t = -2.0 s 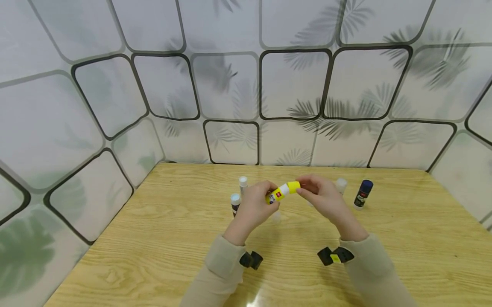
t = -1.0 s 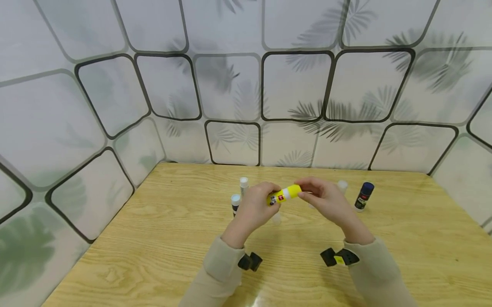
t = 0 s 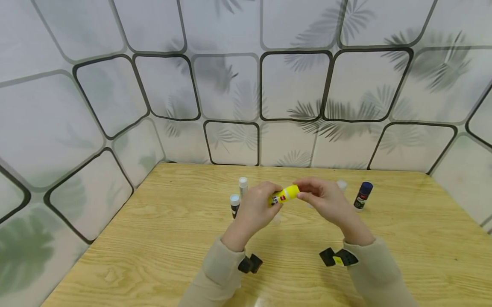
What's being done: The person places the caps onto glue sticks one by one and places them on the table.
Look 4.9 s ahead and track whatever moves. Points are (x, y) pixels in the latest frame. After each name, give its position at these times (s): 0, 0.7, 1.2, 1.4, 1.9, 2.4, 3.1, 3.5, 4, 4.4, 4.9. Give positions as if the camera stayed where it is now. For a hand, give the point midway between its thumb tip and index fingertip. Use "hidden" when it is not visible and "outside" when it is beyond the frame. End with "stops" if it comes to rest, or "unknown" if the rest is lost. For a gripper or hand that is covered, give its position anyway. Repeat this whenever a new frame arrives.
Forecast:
yellow cap: (292, 191) (293, 190) (294, 189) (295, 189) (297, 186) (295, 188) (293, 190) (292, 189) (283, 185) (281, 186) (286, 180)
left hand: (282, 197) (284, 196) (286, 196) (288, 196) (291, 195) (289, 196) (288, 198) (288, 197) (281, 193) (281, 195) (288, 187)
right hand: (295, 189) (295, 187) (296, 186) (298, 185) (299, 182) (296, 186) (292, 189) (293, 188) (296, 198) (300, 205) (304, 205)

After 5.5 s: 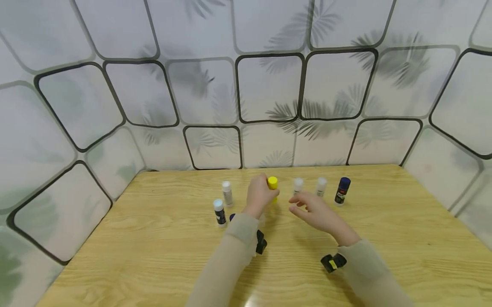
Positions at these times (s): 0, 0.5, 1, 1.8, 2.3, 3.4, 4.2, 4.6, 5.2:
navy blue glue stick: (220, 213) (220, 213) (220, 213) (220, 213) (220, 213) (219, 213) (218, 187) (216, 183) (222, 182)
left hand: (274, 187) (274, 190) (273, 191) (249, 188) (223, 197) (221, 212) (221, 182) (217, 176) (225, 183)
right hand: (289, 205) (289, 205) (288, 205) (287, 205) (286, 207) (282, 211) (281, 210) (271, 205) (246, 200)

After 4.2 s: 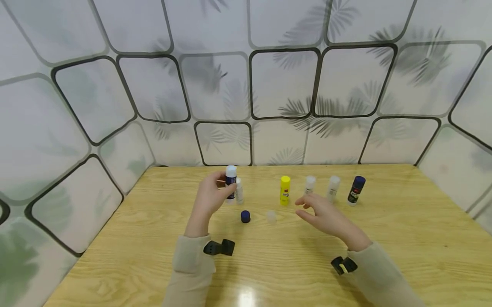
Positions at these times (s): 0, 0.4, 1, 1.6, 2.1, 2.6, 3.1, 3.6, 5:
navy blue glue stick: (231, 183) (229, 180) (235, 179) (235, 181) (235, 181) (236, 181) (236, 181) (237, 182) (243, 183)
navy blue cap: (245, 217) (245, 217) (245, 217) (245, 217) (245, 217) (245, 217) (246, 218) (248, 222) (265, 176)
left hand: (233, 179) (230, 173) (238, 180) (241, 180) (239, 181) (239, 182) (239, 182) (240, 182) (246, 184)
right hand: (295, 209) (284, 203) (259, 197) (245, 198) (242, 209) (240, 217) (241, 218) (245, 224) (267, 175)

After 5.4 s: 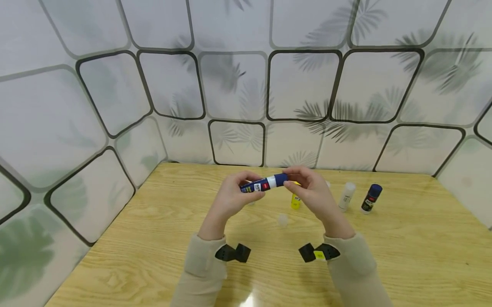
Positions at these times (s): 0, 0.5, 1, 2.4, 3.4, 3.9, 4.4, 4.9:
navy blue glue stick: (258, 185) (260, 186) (262, 186) (265, 187) (273, 193) (274, 197) (271, 196) (269, 194)
left hand: (264, 186) (266, 186) (269, 187) (273, 187) (279, 194) (279, 196) (275, 192) (273, 191)
right hand: (283, 178) (283, 179) (284, 179) (286, 179) (287, 175) (283, 177) (289, 178) (309, 184)

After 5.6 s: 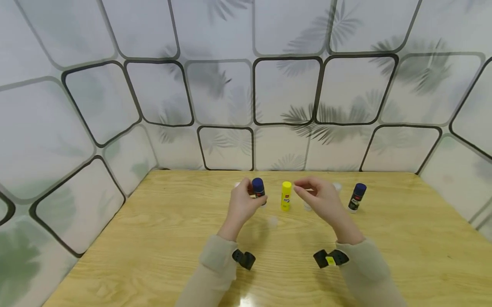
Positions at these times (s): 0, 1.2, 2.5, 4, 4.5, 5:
white glue stick: (237, 185) (237, 185) (237, 185) (237, 185) (241, 195) (241, 195)
left hand: (262, 194) (264, 199) (263, 198) (241, 180) (240, 189) (241, 193)
right hand: (294, 185) (292, 187) (291, 189) (289, 192) stops

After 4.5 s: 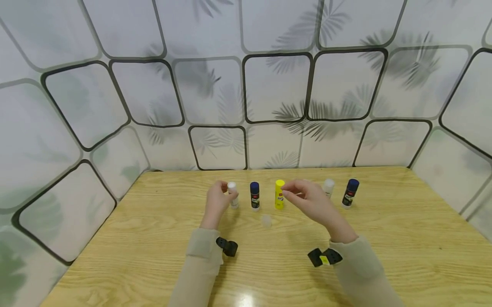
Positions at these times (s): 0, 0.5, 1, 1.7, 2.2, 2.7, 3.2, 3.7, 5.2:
white glue stick: (233, 195) (233, 195) (232, 194) (232, 178) (232, 178) (238, 181) (241, 183) (244, 186) (262, 198)
translucent white cap: (267, 220) (267, 220) (267, 220) (267, 220) (267, 220) (267, 220) (266, 226) (264, 195) (281, 186)
left hand: (233, 188) (234, 192) (233, 191) (232, 174) (233, 171) (241, 173) (243, 176) (247, 178) (265, 191)

